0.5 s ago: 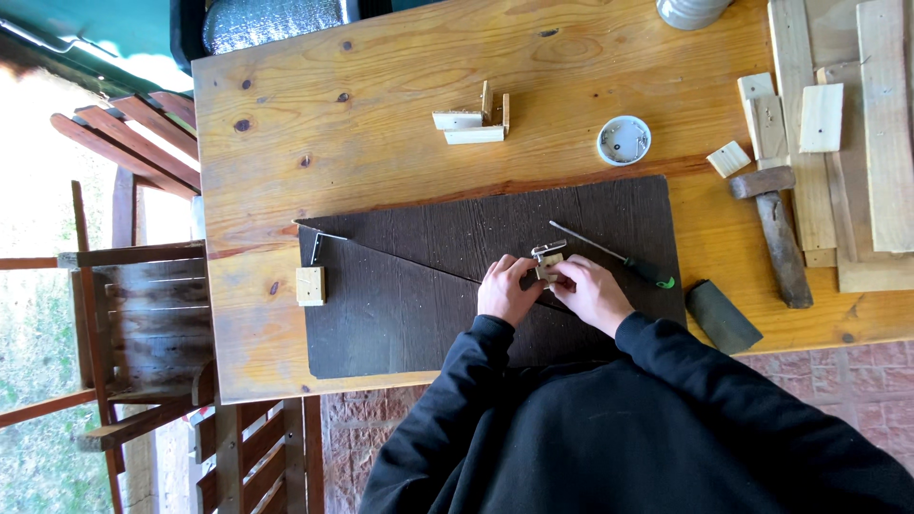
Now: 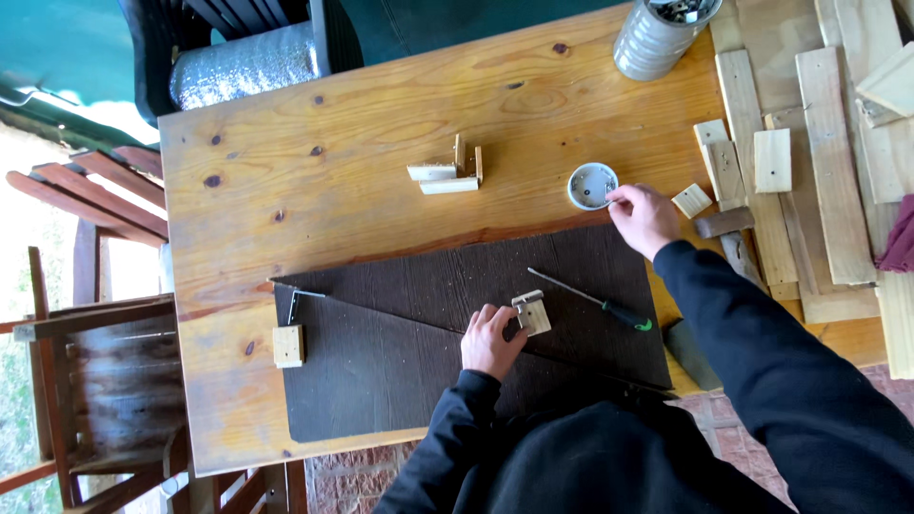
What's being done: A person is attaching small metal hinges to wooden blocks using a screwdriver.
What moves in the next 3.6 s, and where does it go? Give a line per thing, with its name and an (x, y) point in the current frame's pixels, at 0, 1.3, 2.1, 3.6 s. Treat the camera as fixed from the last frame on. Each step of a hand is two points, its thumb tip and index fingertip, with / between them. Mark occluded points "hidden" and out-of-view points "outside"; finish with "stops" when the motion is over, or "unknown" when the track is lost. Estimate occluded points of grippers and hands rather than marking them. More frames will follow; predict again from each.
small metal screw: (610, 203) (531, 316) (523, 310) hidden
right hand: (611, 204)/(609, 201) (534, 324)/(531, 316) (523, 317)/(524, 309) (534, 329)/(527, 313)

